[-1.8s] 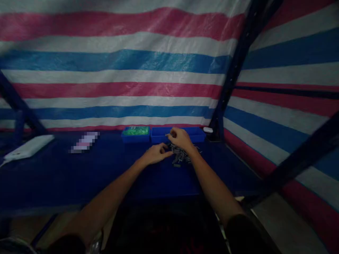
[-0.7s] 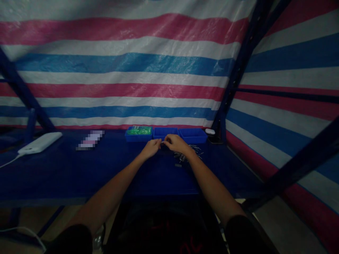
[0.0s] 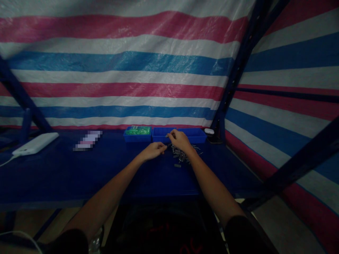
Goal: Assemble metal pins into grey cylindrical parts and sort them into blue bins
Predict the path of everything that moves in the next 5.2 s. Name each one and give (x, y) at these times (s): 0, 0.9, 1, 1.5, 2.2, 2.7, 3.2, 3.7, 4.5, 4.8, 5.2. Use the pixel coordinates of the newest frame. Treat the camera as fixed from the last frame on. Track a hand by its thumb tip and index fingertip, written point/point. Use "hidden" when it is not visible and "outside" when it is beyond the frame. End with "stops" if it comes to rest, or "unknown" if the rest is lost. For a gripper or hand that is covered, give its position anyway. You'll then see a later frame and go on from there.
grey cylindrical part: (168, 145) (159, 141) (160, 141) (163, 137) hidden hidden hidden hidden hidden hidden hidden
grey cylindrical part: hidden hidden hidden hidden (164, 144) (160, 142) (173, 133) hidden hidden hidden hidden
grey cylindrical part: hidden hidden hidden hidden hidden hidden hidden (163, 136) (172, 132) hidden hidden
left hand: (168, 146)/(167, 150) (159, 138)/(159, 140) (160, 138)/(159, 139) (162, 140)/(163, 141) (163, 145)/(164, 146) (159, 138)/(162, 145) (167, 155)/(172, 153) (162, 139)/(163, 138) (169, 153)/(167, 146) (165, 153)/(166, 149) (160, 143)/(159, 146)
right hand: (169, 134)/(170, 136) (161, 143)/(159, 140) (162, 142)/(161, 141) (164, 137)/(164, 137) (165, 140)/(165, 136) (161, 142)/(162, 143) (174, 131)/(174, 134) (163, 133)/(164, 141) (173, 133)/(173, 133) (173, 135)/(173, 135) (163, 140)/(162, 136)

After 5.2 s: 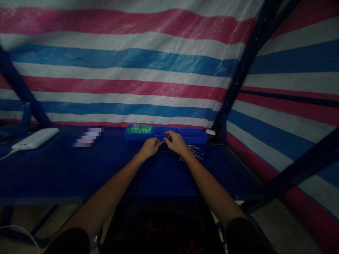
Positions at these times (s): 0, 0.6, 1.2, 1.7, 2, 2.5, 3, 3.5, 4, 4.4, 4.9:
grey cylindrical part: (162, 142) (166, 134) hidden hidden hidden hidden hidden hidden hidden hidden hidden
grey cylindrical part: hidden hidden hidden (167, 140) (166, 138) (165, 135) (175, 132) hidden hidden hidden hidden
left hand: (162, 143)/(160, 145) (164, 141)/(164, 142) (174, 147)/(168, 144) (165, 141)/(165, 142) (165, 136)/(166, 142) (166, 136)/(166, 137) (175, 152)/(174, 147) (168, 146)/(169, 147) (161, 134)/(163, 136) (165, 136)/(164, 135) (175, 145)/(173, 144)
right hand: (165, 139)/(164, 135) (168, 133)/(168, 135) (173, 136)/(173, 134) (169, 139)/(167, 137) (167, 141)/(165, 137) (166, 136)/(167, 137) (175, 133)/(175, 132) (172, 136)/(172, 134) (166, 140)/(164, 138) (167, 136)/(165, 137) (173, 132)/(174, 130)

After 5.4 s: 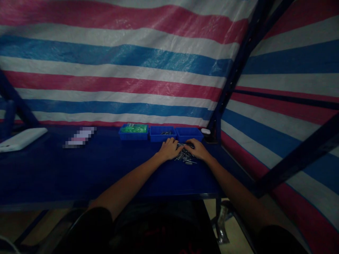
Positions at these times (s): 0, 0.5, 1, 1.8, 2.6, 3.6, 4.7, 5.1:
pile of metal pins and grey cylinders: (185, 155) (181, 154) (180, 154) (177, 153) (167, 151) (160, 153) stops
left hand: (183, 147)/(178, 144) (171, 143)/(170, 140) (170, 146)/(169, 147) (179, 165)/(179, 145) (167, 155)/(168, 148) (154, 139)/(157, 139) (149, 140)/(150, 144) (155, 140)/(154, 147)
right hand: (185, 146)/(186, 144) (173, 148)/(176, 143) (170, 149)/(171, 143) (178, 162)/(177, 146) (160, 164)/(160, 142) (158, 148)/(158, 146) (173, 136)/(174, 132) (160, 147)/(160, 146)

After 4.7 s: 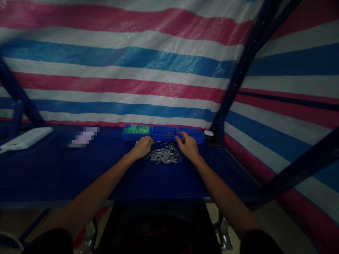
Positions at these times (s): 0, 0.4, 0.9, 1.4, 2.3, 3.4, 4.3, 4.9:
left hand: (153, 141)/(153, 144) (158, 141)/(157, 147) (147, 154)/(149, 152) (156, 143)/(156, 147) (157, 149)/(157, 149) (164, 143)/(161, 149) (159, 150)/(160, 151) (164, 141)/(162, 139)
right hand: (177, 137)/(178, 133) (164, 148)/(163, 146) (191, 130)/(197, 125) (162, 148)/(161, 144) (187, 134)/(190, 129) (165, 147)/(165, 145) (178, 138)/(181, 133) (168, 145)/(167, 143)

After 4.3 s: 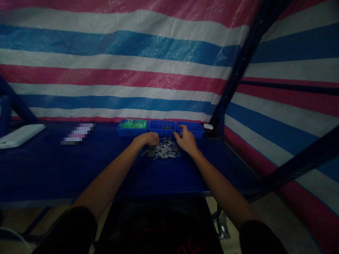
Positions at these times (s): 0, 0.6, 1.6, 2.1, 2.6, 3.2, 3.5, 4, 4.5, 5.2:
left hand: (156, 146)/(158, 147) (161, 137)/(159, 134) (162, 139)/(161, 140) (163, 135)/(163, 137) (162, 132)/(161, 136) (161, 144)/(162, 144) (162, 134)/(162, 138) (163, 133)/(163, 139) (160, 142)/(162, 143) (160, 132)/(163, 130)
right hand: (176, 133)/(179, 127) (165, 141)/(165, 139) (172, 127)/(174, 128) (167, 138)/(166, 137) (166, 136)/(167, 137) (182, 129)/(183, 127) (168, 139)/(167, 138) (168, 134)/(170, 138) (178, 130)/(181, 132) (166, 135)/(167, 138)

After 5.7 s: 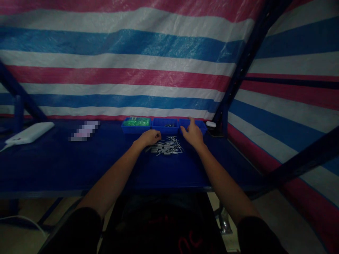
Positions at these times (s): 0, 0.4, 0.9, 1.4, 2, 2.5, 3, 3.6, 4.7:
metal pin: hidden hidden hidden hidden hidden (162, 134) (165, 132) (176, 122) hidden
left hand: (159, 139)/(160, 140) (159, 138)/(161, 140) (164, 131)/(163, 137) (164, 132)/(161, 137) (157, 143)/(158, 143) (157, 134)/(157, 137) (162, 130)/(162, 136) (166, 138)/(167, 137) (165, 129)/(165, 137)
right hand: (183, 127)/(188, 118) (166, 139)/(166, 130) (169, 134)/(169, 135) (169, 135)/(168, 133) (185, 124)/(189, 122) (166, 138)/(167, 135) (170, 133)/(169, 133) (182, 122)/(180, 127) (171, 131)/(171, 134)

